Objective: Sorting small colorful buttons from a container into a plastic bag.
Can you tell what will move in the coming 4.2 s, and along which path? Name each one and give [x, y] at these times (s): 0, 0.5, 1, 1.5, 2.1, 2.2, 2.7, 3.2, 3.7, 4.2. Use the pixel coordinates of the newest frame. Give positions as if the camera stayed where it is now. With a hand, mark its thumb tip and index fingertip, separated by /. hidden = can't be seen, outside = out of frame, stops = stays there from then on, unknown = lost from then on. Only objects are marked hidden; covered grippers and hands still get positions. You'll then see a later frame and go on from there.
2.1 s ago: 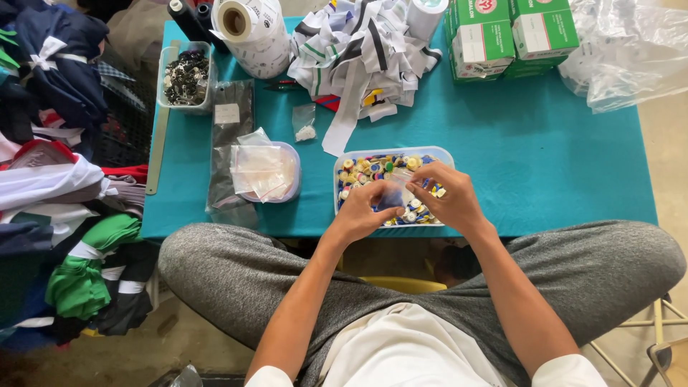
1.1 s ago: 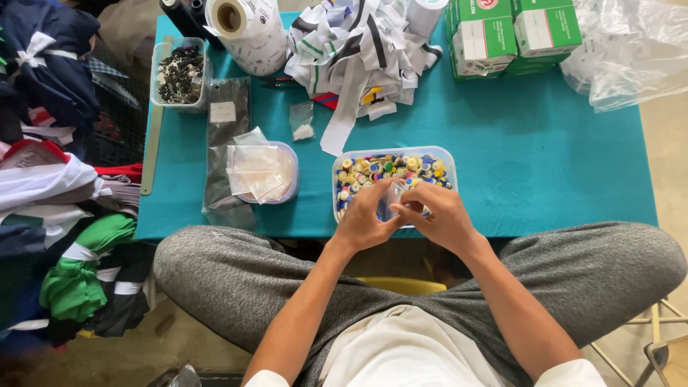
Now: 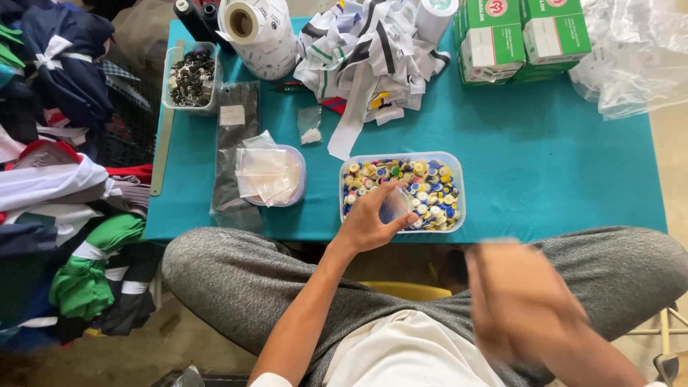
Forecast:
left hand: [417, 219]/[408, 187] [411, 206]/[404, 184] [408, 202]/[400, 185] [408, 201]/[398, 184] [413, 206]/[401, 187] [413, 208]/[401, 188] [415, 214]/[407, 190] [412, 217]/[407, 191] [415, 217]/[408, 200] [415, 210]/[407, 184]
right hand: [482, 217]/[465, 213] [404, 210]/[400, 198] [417, 182]/[411, 174] [418, 191]/[415, 177] [421, 191]/[413, 184] [421, 188]/[412, 182] [411, 199]/[406, 192] [413, 197]/[415, 192] [414, 197]/[417, 195] [406, 204]/[411, 205]

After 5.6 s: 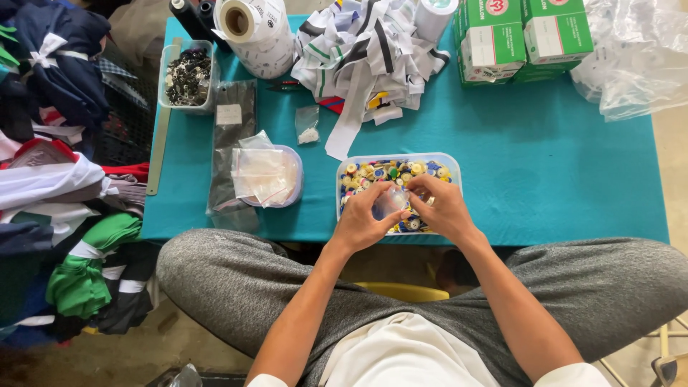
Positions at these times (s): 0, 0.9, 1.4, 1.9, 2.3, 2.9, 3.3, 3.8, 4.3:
small clear plastic zip bag: [390, 201] [388, 201] [388, 202] [399, 205] [398, 203] [389, 201] [380, 194] [369, 190] [380, 191]
left hand: [408, 214]/[399, 188] [406, 210]/[396, 185] [408, 210]/[398, 186] [408, 222]/[402, 206] [407, 217]/[402, 204] [412, 214]/[397, 182] [401, 200]/[385, 177] [389, 189]/[375, 168] [400, 197]/[388, 174]
right hand: [408, 195]/[407, 189] [412, 191]/[411, 177] [397, 204]/[395, 197] [411, 198]/[410, 196] [414, 198]/[410, 197] [402, 202]/[403, 206] [418, 180]/[417, 183] [389, 205]/[389, 204] [405, 199]/[400, 197]

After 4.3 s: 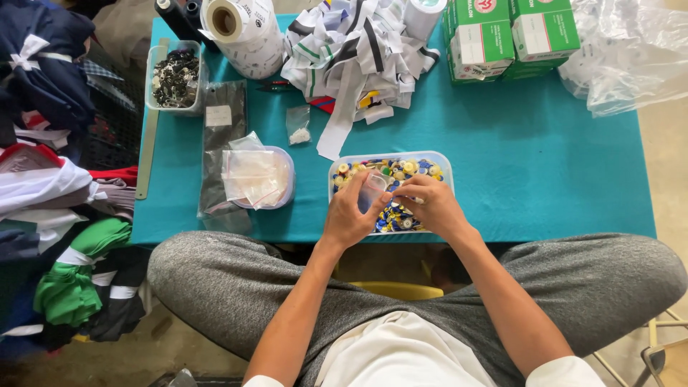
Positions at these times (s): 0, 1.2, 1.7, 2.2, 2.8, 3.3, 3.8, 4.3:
small clear plastic zip bag: [372, 190] [381, 200] [384, 199] [384, 200] [381, 200] [381, 206] [377, 196] [374, 196]
left hand: [392, 196]/[379, 174] [399, 211]/[391, 185] [398, 215]/[392, 205] [402, 216]/[394, 188] [403, 209]/[393, 187] [404, 214]/[396, 193] [399, 204]/[381, 171] [395, 203]/[380, 178]
right hand: [397, 198]/[393, 195] [396, 199]/[393, 195] [397, 200]/[393, 196] [392, 204]/[389, 205] [404, 174]/[396, 176] [393, 209]/[387, 201] [405, 185]/[398, 176] [403, 193]/[395, 175]

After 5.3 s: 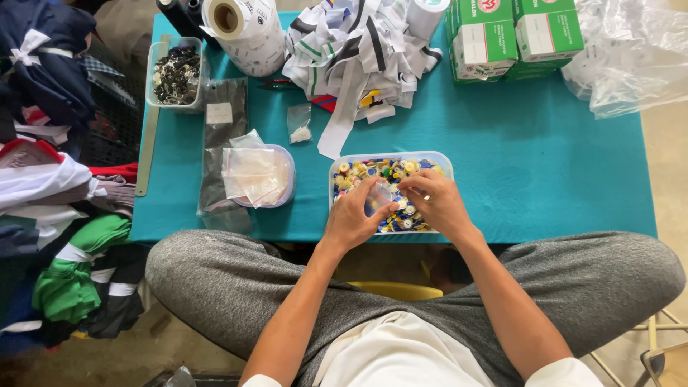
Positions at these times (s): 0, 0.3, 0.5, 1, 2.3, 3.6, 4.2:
left hand: [398, 206]/[385, 181] [397, 208]/[386, 183] [398, 209]/[388, 184] [400, 206]/[392, 184] [400, 209]/[389, 196] [411, 223]/[397, 176] [405, 209]/[392, 191]
right hand: [406, 191]/[400, 185] [404, 183]/[406, 174] [400, 187]/[400, 179] [392, 202]/[389, 195] [397, 189]/[393, 187] [400, 206]/[398, 202] [394, 203]/[388, 185]

